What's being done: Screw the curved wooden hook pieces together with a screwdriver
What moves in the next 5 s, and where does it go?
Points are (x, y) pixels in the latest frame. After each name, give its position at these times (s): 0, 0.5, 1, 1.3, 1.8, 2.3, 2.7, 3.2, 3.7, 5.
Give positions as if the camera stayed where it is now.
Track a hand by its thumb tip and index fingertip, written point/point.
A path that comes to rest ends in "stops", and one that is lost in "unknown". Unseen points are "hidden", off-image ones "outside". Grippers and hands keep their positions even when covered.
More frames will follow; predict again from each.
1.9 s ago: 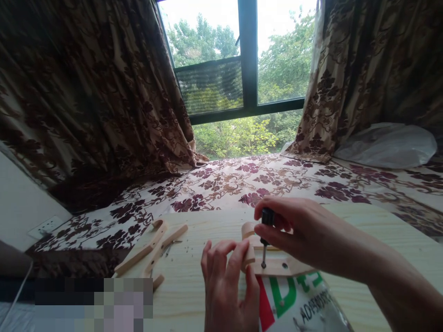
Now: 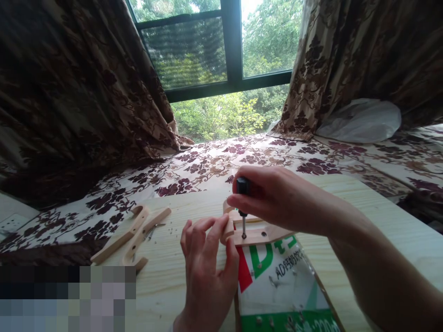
black-handled screwdriver: (243, 200) (243, 200) (244, 200) (244, 201) (236, 209) (239, 215) (239, 217) (242, 210) (243, 228) hidden
right hand: (233, 201)/(248, 202) (234, 201)/(243, 201) (235, 198)/(243, 199) (234, 201)/(244, 202) (233, 201)/(241, 203) (236, 213)/(236, 215) (237, 216)/(237, 216) (238, 213)/(241, 212) (241, 219)/(245, 221) (239, 219)/(242, 223)

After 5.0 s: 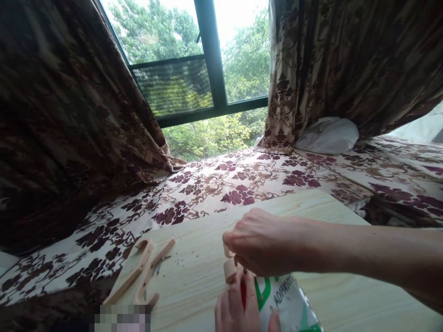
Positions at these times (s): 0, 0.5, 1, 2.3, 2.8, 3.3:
right hand: (241, 251)/(243, 254) (241, 255)/(236, 253) (236, 253)/(239, 253) (242, 249)/(242, 246) (232, 249)/(234, 252) (237, 244)/(237, 245)

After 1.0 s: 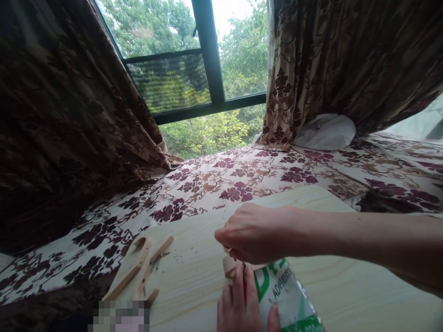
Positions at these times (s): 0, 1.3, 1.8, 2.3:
right hand: (236, 250)/(238, 250) (242, 246)/(241, 243) (232, 247)/(234, 249) (237, 241)/(236, 242)

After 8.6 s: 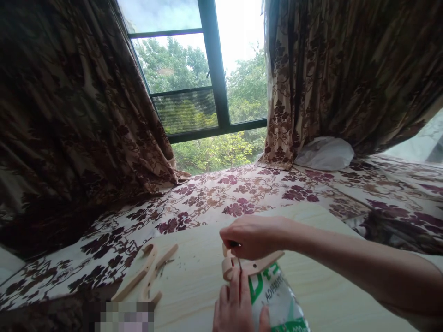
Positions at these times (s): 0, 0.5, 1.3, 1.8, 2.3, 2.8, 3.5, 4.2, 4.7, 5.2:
black-handled screwdriver: (236, 247) (239, 248) (240, 240) (240, 246) (241, 244) (241, 244) (240, 245) (240, 245) (240, 243) (253, 248)
right hand: (236, 250)/(232, 252) (239, 252)/(235, 251) (241, 246)/(242, 245) (242, 248)/(242, 250) (241, 248)/(237, 247) (240, 246)/(237, 244) (242, 243)/(243, 247) (239, 245)/(242, 244) (240, 243)/(244, 246) (258, 250)/(263, 256)

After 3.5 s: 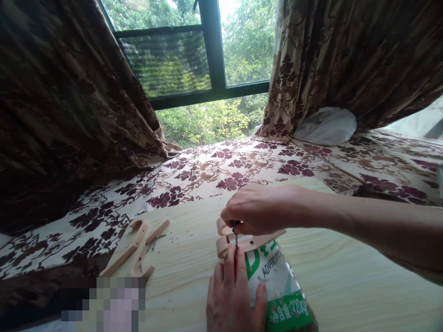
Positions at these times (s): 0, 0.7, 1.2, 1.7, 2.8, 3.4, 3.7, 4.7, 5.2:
black-handled screwdriver: (236, 227) (236, 226) (236, 225) (250, 228) (243, 253) (242, 255) (243, 253) (238, 244) (237, 238)
left hand: (251, 279)/(241, 248) (250, 278)/(241, 249) (250, 278)/(240, 248) (253, 286)/(238, 253) (246, 290)/(235, 260) (247, 295)/(234, 261) (253, 297)/(234, 260) (252, 279)/(240, 248) (251, 278)/(241, 248)
right hand: (238, 224)/(239, 228) (235, 226)/(238, 224) (235, 225)/(241, 227) (257, 230)/(262, 236) (256, 275)/(248, 253) (268, 274)/(245, 255) (264, 264)/(248, 258) (246, 237)/(251, 245) (242, 232)/(238, 235)

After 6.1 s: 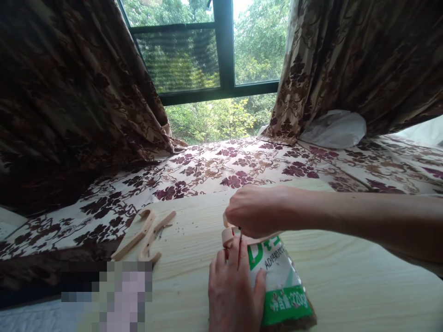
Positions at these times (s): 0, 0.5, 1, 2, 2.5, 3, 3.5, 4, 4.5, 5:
black-handled screwdriver: (241, 231) (241, 228) (241, 226) (241, 227) (242, 228) (240, 223) (242, 221) (240, 222) (241, 223) (242, 226)

